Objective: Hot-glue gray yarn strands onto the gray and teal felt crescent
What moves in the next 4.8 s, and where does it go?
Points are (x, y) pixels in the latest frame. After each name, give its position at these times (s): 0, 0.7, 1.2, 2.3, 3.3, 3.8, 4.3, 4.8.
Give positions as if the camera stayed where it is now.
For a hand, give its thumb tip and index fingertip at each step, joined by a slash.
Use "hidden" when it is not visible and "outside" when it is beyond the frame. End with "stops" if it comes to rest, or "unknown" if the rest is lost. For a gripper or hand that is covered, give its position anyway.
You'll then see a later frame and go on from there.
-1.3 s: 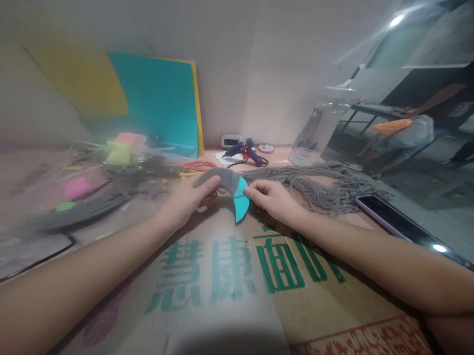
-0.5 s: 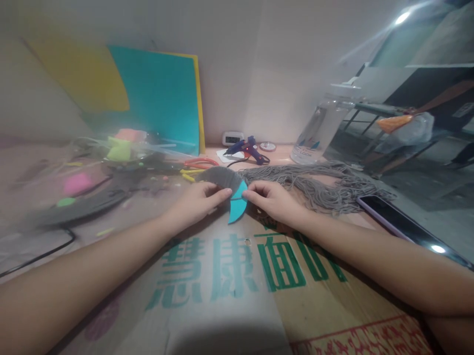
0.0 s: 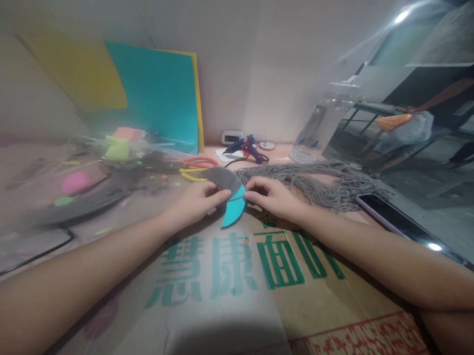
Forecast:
gray and teal felt crescent: (234, 190) (235, 197) (236, 197) (237, 192) (238, 194) (242, 181) stops
gray yarn strand: (241, 197) (243, 197) (245, 197) (245, 192) (245, 196) (235, 189) (232, 189) (231, 192)
left hand: (231, 191)/(222, 206) (235, 200)/(222, 212) (235, 199)/(222, 211) (233, 201)/(225, 209) (234, 205)/(225, 210) (230, 189)/(232, 182) (230, 188)/(221, 196) (228, 190)/(229, 192)
right hand: (243, 194)/(245, 196) (245, 189)/(247, 195) (244, 195)/(248, 200) (245, 187)/(249, 197) (244, 192)/(249, 198) (251, 180)/(253, 187) (252, 177)/(256, 186) (250, 180)/(252, 187)

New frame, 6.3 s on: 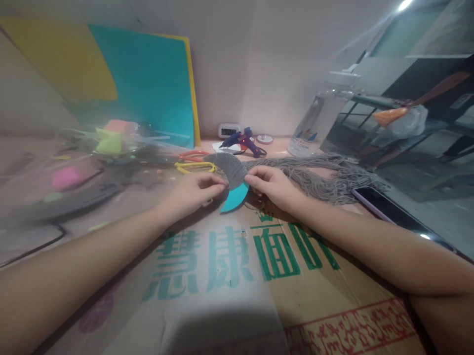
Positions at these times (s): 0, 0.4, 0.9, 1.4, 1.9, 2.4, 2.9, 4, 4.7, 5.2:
gray and teal felt crescent: (236, 179) (236, 179) (236, 180) (237, 180) (238, 179) (237, 179) (237, 179) (236, 180) (224, 173) (225, 173)
gray yarn strand: (227, 187) (226, 187) (225, 190) (225, 196) (227, 188) (227, 187) (228, 189) (227, 190) (231, 213) (243, 227)
left hand: (226, 187)/(226, 190) (223, 187)/(227, 190) (221, 191)/(226, 194) (230, 186)/(221, 197) (225, 188)/(226, 192) (223, 188)/(228, 191) (228, 188)/(226, 195) (225, 184)/(224, 192) (221, 175)/(215, 188) (223, 175)/(214, 189)
right hand: (244, 177)/(250, 185) (244, 177)/(250, 185) (244, 178)/(250, 185) (244, 176)/(250, 184) (245, 175)/(250, 183) (245, 175)/(250, 183) (245, 176)/(251, 184) (245, 176)/(250, 185) (239, 224)/(242, 219) (263, 153)/(261, 143)

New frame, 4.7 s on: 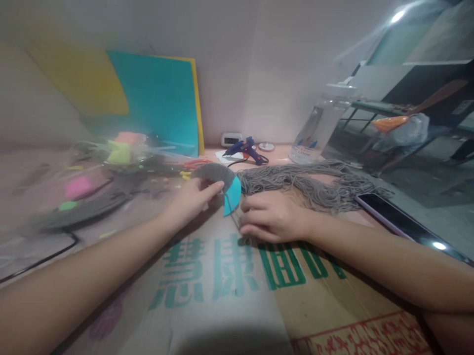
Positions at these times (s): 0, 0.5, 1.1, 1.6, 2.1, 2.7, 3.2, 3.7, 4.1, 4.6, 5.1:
dark blue hot glue gun: (246, 148) (246, 148) (247, 145) (275, 161) (269, 189) (264, 192) (263, 194) (264, 195) (264, 194) (265, 193) (267, 191)
gray yarn strand: (235, 221) (247, 235) stops
right hand: (243, 232)/(246, 226) (266, 161)/(263, 151) (246, 157)/(247, 153) (262, 172)/(266, 177) (258, 198)/(264, 198) (255, 201)/(266, 201) (255, 203)/(266, 203) (255, 203)/(267, 203) (255, 204)/(266, 202) (255, 202)/(266, 201) (256, 200)/(269, 199)

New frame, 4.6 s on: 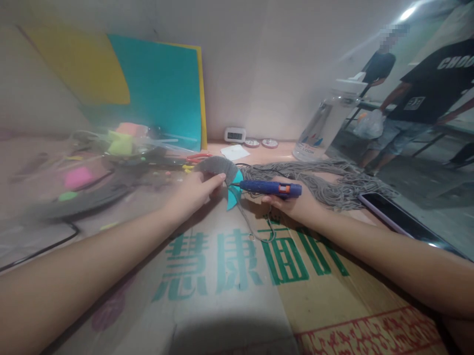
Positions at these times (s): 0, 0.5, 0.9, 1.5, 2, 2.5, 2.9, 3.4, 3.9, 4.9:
dark blue hot glue gun: (270, 188) (272, 187) (273, 186) (274, 185) (275, 184) (275, 182) (277, 181) (279, 175) (288, 140) (250, 144)
right hand: (259, 197)/(270, 197) (260, 196)/(273, 195) (261, 194)/(274, 197) (261, 193)/(274, 194) (261, 192)/(274, 194) (263, 189)/(273, 190) (264, 189)/(273, 188) (267, 180)/(272, 180) (275, 149)/(272, 157) (257, 144)/(264, 142)

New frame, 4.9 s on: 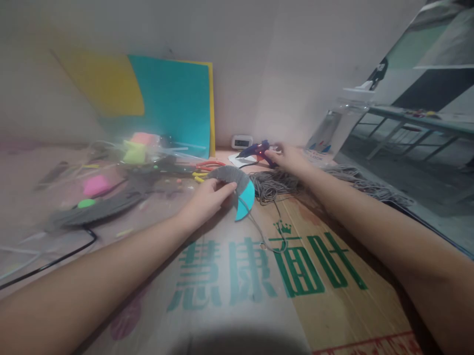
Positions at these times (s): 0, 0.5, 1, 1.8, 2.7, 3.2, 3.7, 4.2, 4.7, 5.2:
gray and teal felt crescent: (242, 183) (238, 178) (241, 183) (247, 196) (251, 202) (250, 203) (251, 207) (254, 197) (249, 195) (250, 193)
gray yarn strand: (262, 236) (256, 228) (251, 196) (257, 195) (259, 198) (259, 200) (260, 207) (262, 198) (259, 198) (259, 195)
left hand: (238, 184)/(232, 196) (233, 179)/(230, 194) (235, 182)/(231, 197) (242, 193)/(233, 209) (242, 198)/(232, 211) (243, 201)/(233, 211) (247, 204)/(239, 214) (250, 199)/(241, 210) (244, 193)/(234, 204) (245, 192)/(234, 204)
right hand: (265, 152)/(271, 149) (253, 199)/(259, 198) (259, 195)/(257, 196) (262, 190)/(261, 192) (264, 195)/(257, 196) (265, 195)/(257, 197) (259, 198)/(261, 204) (263, 191)/(264, 197) (262, 194)/(261, 196) (262, 190)/(262, 184)

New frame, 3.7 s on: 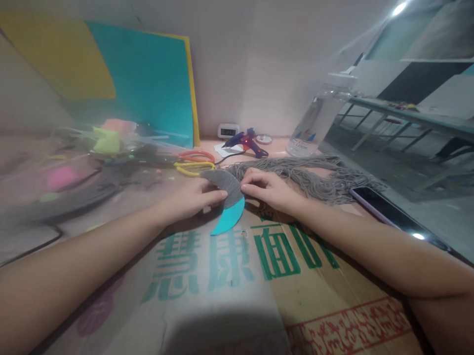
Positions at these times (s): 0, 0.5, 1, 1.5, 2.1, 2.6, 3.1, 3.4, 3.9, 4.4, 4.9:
gray and teal felt crescent: (233, 196) (236, 186) (231, 184) (231, 182) (227, 174) (230, 175) (231, 175) (233, 175) (234, 178) (233, 180) (230, 178)
gray yarn strand: (241, 195) (244, 187) (241, 186) (241, 183) (239, 177) (240, 177) (241, 179) (243, 179) (244, 183) (241, 187) (240, 186)
left hand: (229, 193)/(221, 204) (231, 188)/(223, 199) (226, 182)/(215, 194) (226, 181)/(216, 194) (222, 174)/(216, 188) (231, 188)/(226, 186) (228, 187)/(231, 184) (229, 188)/(232, 186) (229, 191)/(231, 187) (231, 189)/(232, 192) (228, 185)/(227, 192)
right hand: (240, 187)/(243, 193) (244, 179)/(246, 185) (243, 183)/(243, 185) (244, 179)/(244, 173) (239, 183)/(240, 190) (238, 187)/(240, 197) (244, 180)/(241, 171) (246, 179)/(242, 180) (244, 179)/(244, 185) (241, 182)/(245, 191) (240, 184)/(242, 186)

